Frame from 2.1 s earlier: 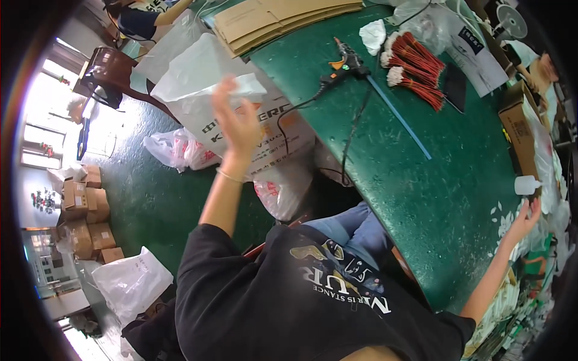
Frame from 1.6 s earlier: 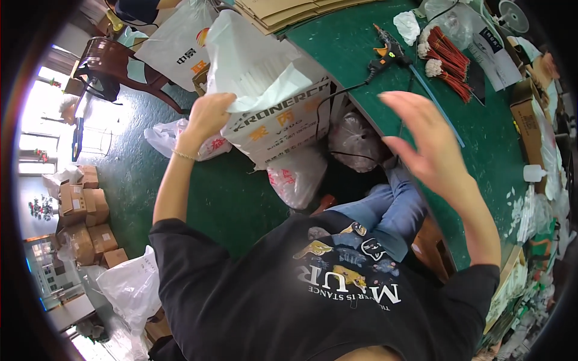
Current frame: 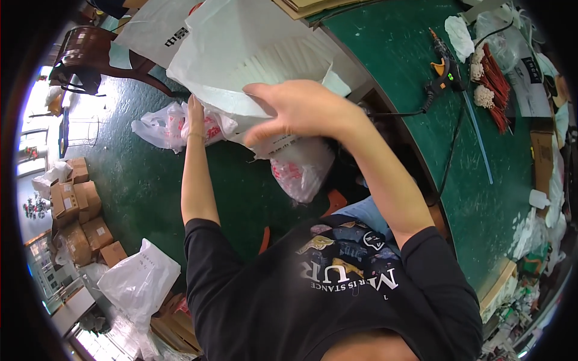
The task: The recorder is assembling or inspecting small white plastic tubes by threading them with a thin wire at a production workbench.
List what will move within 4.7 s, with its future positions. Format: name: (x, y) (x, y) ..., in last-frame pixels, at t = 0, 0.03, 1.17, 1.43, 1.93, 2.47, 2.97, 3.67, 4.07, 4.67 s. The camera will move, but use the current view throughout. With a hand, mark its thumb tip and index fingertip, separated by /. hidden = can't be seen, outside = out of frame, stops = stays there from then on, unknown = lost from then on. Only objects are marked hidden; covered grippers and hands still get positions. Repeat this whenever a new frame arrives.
large white woven sack: (257, 77) (262, 76) (327, 142) (312, 124) (314, 107) (305, 108) (288, 118) (273, 112) (268, 102) (266, 84)
right hand: (251, 137)/(260, 98) (261, 129)/(269, 98) (325, 153)/(316, 142) (294, 133)/(285, 123) (281, 127)/(271, 116) (290, 119)/(283, 110) (343, 162)/(346, 156) (368, 110)/(371, 103) (359, 85)/(365, 79) (372, 75)/(372, 67)

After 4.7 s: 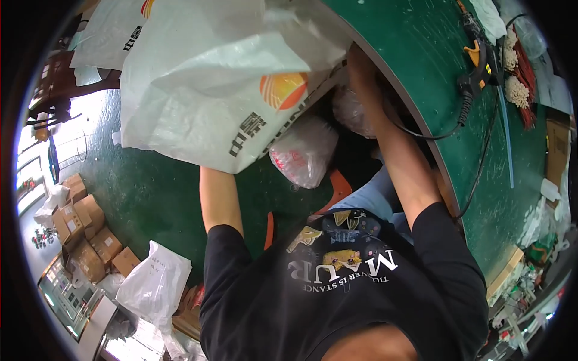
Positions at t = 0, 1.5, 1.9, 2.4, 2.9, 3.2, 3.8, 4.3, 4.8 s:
large white woven sack: (230, 81) hidden (235, 81) (238, 96) stops
bundle of white plastic tubes: hidden hidden hidden (265, 72) (268, 77) (276, 73) (280, 64) (278, 61) (254, 85)
right hand: (361, 48)/(361, 39) (322, 152)/(316, 151) (288, 110)/(301, 102) (273, 66)/(291, 58) (266, 68)/(292, 50) (271, 61)/(301, 51) (299, 56)/(290, 44) (297, 31)/(294, 40) (275, 57)/(276, 58)

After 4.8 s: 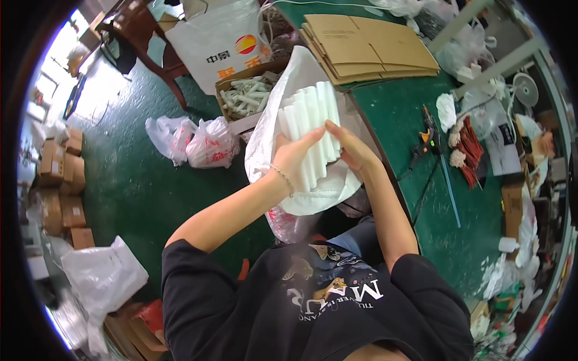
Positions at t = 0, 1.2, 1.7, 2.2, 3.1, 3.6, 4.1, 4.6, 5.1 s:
bundle of white plastic tubes: (310, 131) (437, 140) (494, 222) (495, 203) (494, 209) (490, 203) (491, 208) stops
left hand: (322, 129)/(314, 130) (445, 145)/(430, 123) (504, 222)/(496, 215) (499, 196)/(493, 198) (477, 190)/(468, 196) (483, 192)/(471, 196) (480, 203)/(471, 202) (471, 217)/(468, 213) (446, 266)/(456, 265)
right hand: (332, 119)/(323, 122) (458, 139)/(432, 108) (511, 222)/(496, 210) (500, 191)/(492, 186) (499, 196)/(501, 193) outside unknown

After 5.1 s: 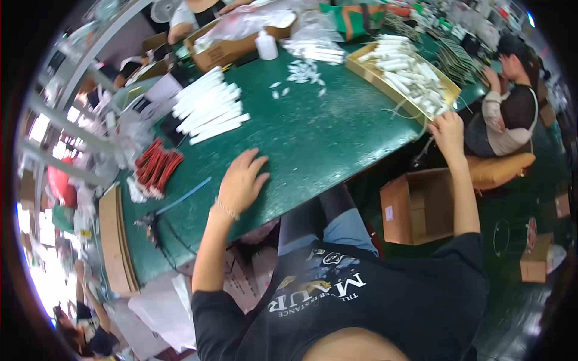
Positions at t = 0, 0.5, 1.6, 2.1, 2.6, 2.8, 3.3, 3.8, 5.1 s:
gold tray of wired tubes: (404, 77) (403, 80) (400, 92) stops
white tube with thin wires: hidden hidden (402, 20) (402, 73) (473, 30) (463, 51) (333, 224) (321, 203) (362, 179)
left hand: (264, 174)/(264, 157) (274, 185)/(275, 170) (274, 189)/(275, 176) (278, 180)/(277, 167) (279, 178)/(279, 165) (282, 178)/(283, 166) (287, 207)/(302, 216) (290, 189)/(304, 203) (256, 172)/(267, 165)
right hand: (432, 124)/(438, 122) (404, 135)/(413, 135) (402, 31)/(407, 28) (395, 80)/(403, 67) (482, 32)/(475, 29) (470, 61)/(463, 48) (339, 231)/(330, 219) (319, 221)/(295, 192) (348, 180)/(342, 177)

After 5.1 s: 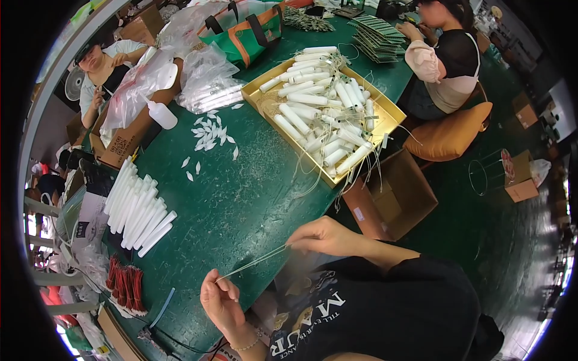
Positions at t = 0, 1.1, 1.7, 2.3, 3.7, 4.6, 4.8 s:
white tube with thin wires: (312, 242) (328, 202) (337, 199) (319, 218) (307, 201) (332, 213) (334, 213)
single white plastic tube: (155, 240) (155, 240) (155, 240) (155, 240) (154, 244) (168, 246) (185, 256)
left hand: (206, 285)/(213, 270) (231, 246)/(238, 237) (242, 244)/(249, 243) (209, 246)/(216, 250) (162, 235)/(156, 230) (174, 238)/(143, 229) (189, 248)/(154, 242)
right hand: (297, 248)/(291, 244) (311, 206)/(308, 204) (318, 197)/(314, 195) (299, 207)/(292, 206) (285, 201)/(285, 198) (294, 200)/(297, 201) (298, 199)/(299, 201)

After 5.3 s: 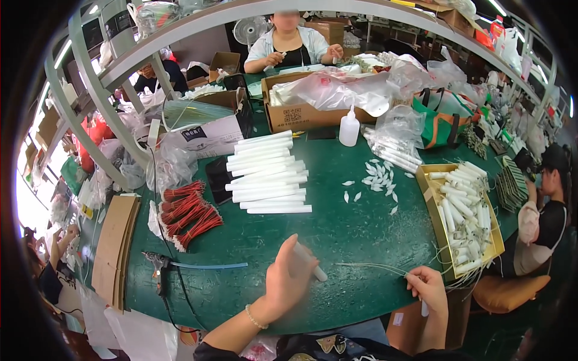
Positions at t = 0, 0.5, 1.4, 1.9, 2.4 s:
single white plastic tube: (309, 260) (313, 262) (318, 262) (328, 257) (327, 257)
left hand: (311, 263)/(292, 231) (315, 265)/(298, 230) (323, 269)/(318, 246) (329, 273)/(324, 262) (328, 274)/(324, 262)

